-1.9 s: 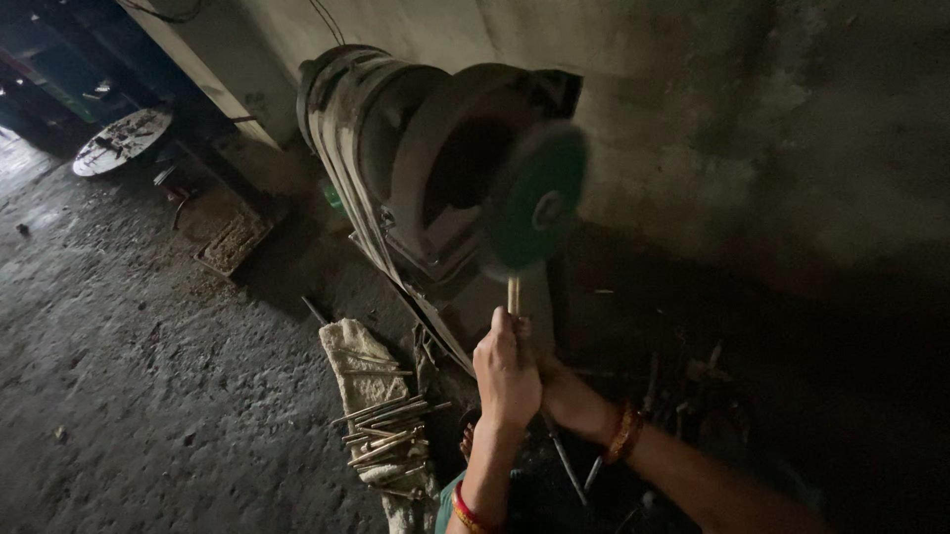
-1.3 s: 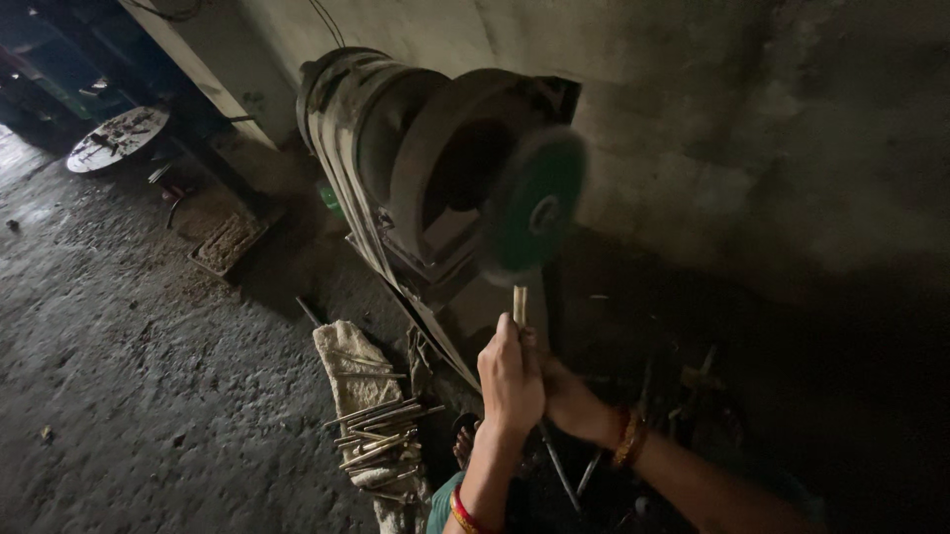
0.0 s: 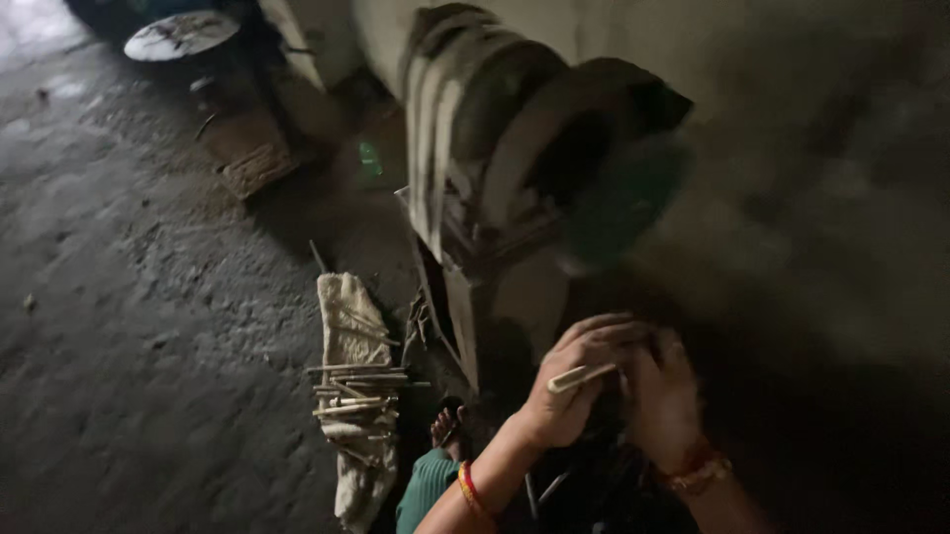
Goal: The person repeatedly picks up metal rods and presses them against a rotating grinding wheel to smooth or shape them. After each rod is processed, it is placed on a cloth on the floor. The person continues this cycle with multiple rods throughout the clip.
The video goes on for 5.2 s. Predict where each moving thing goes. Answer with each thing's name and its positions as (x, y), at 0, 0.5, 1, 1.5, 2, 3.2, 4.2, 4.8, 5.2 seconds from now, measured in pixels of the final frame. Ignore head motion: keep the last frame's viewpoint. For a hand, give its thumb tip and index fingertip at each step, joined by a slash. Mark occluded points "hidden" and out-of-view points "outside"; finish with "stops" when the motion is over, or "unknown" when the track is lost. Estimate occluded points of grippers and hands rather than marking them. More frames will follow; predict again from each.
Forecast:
shiny brass rod: (591, 374) (579, 316) (579, 295) (587, 303) (595, 301) (580, 286) (599, 303) (353, 448) (379, 502)
left hand: (602, 364)/(622, 353) (599, 335)/(614, 317) (601, 308)/(618, 293) (603, 310)/(619, 313) (606, 315)/(627, 307) (588, 290)/(616, 284) (598, 306)/(615, 286) (382, 442)/(401, 433) (378, 474)/(383, 465)
right hand: (619, 361)/(622, 342) (624, 359)/(630, 333) (622, 335)/(634, 325) (623, 360)/(637, 324) (624, 351)/(645, 328) (618, 325)/(641, 335) (659, 325)/(636, 327) (716, 387)/(706, 402) (682, 412)/(691, 433)

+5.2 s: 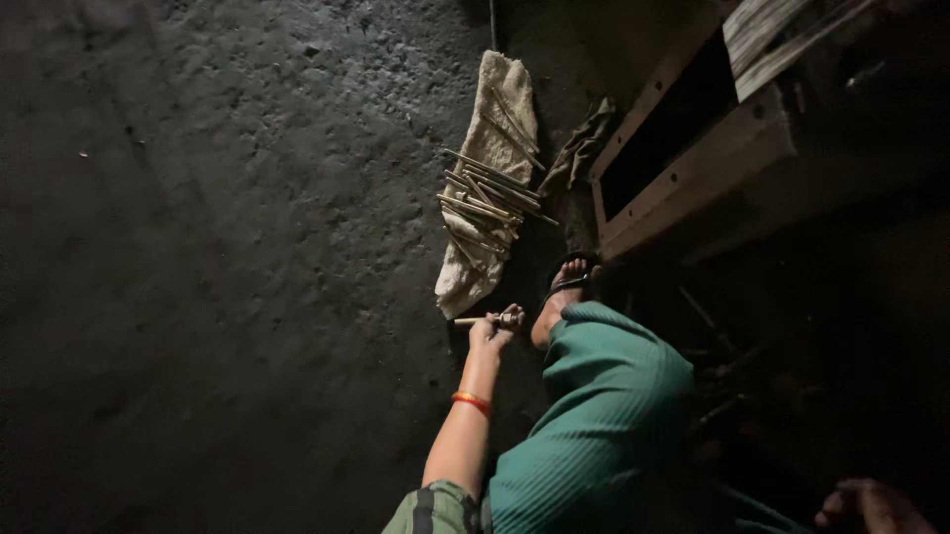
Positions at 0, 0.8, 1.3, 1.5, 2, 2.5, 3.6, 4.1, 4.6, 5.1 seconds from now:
dark tarnished metal rod: hidden hidden hidden hidden hidden (795, 328) outside outside outside outside
left hand: (493, 297)/(503, 292) (492, 378)/(504, 369) (395, 328)/(367, 314) (393, 345)/(385, 347) (409, 367)/(396, 367) (535, 327)/(516, 305) outside outside outside outside
right hand: (873, 450)/(851, 467) (732, 488)/(729, 501) (620, 375)/(633, 380) (646, 328)/(656, 325) (663, 349)/(661, 320) (739, 311)/(736, 309) outside outside outside outside

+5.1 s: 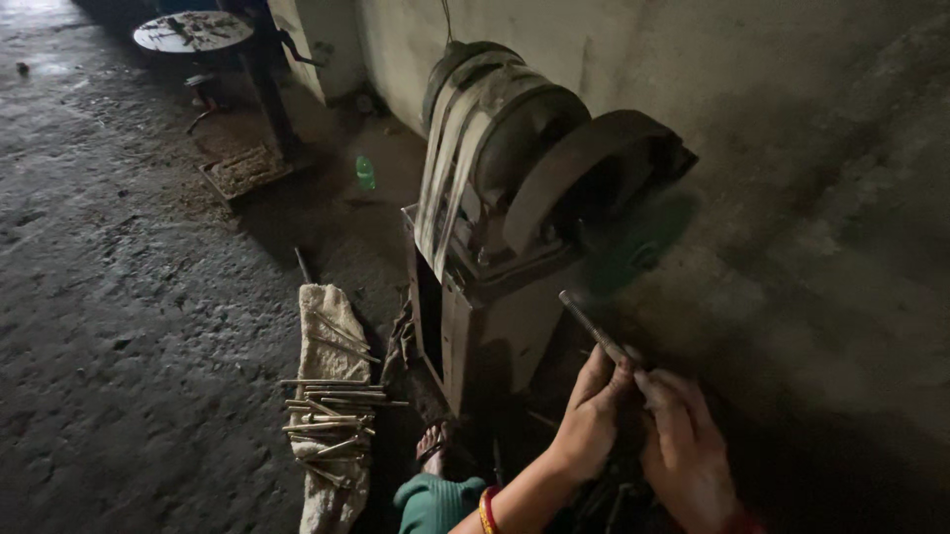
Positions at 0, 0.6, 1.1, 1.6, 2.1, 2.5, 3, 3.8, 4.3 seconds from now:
left hand: (628, 353)/(641, 351) (617, 353)/(633, 337) (620, 355)/(633, 348) (599, 342)/(624, 319) (605, 334)/(627, 322) (611, 354)/(631, 337) (617, 355)/(627, 352) (613, 340)/(618, 351) (621, 355)/(632, 351)
right hand: (648, 407)/(646, 375) (633, 403)/(633, 370) (636, 411)/(634, 381) (629, 406)/(616, 365) (629, 402)/(617, 363) (635, 413)/(622, 373) (637, 415)/(625, 381) (632, 398)/(617, 366) (628, 407)/(630, 373)

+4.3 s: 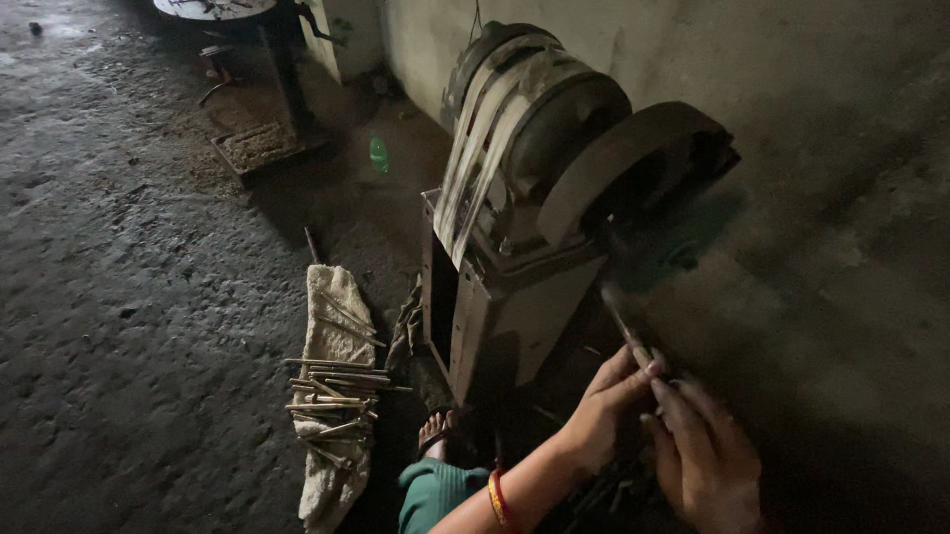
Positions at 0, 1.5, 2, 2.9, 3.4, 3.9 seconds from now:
dark tarnished metal rod: (640, 350) (628, 339) (614, 328) (625, 334) (631, 345) (637, 350)
left hand: (652, 361)/(663, 358) (633, 354)/(653, 341) (630, 337)/(654, 328) (636, 344)/(654, 348) (640, 353)/(663, 350) (652, 368)/(666, 366)
right hand: (654, 414)/(660, 381) (646, 395)/(668, 372) (640, 402)/(661, 370) (663, 392)/(671, 368) (665, 407)/(675, 382) (670, 418)/(681, 394)

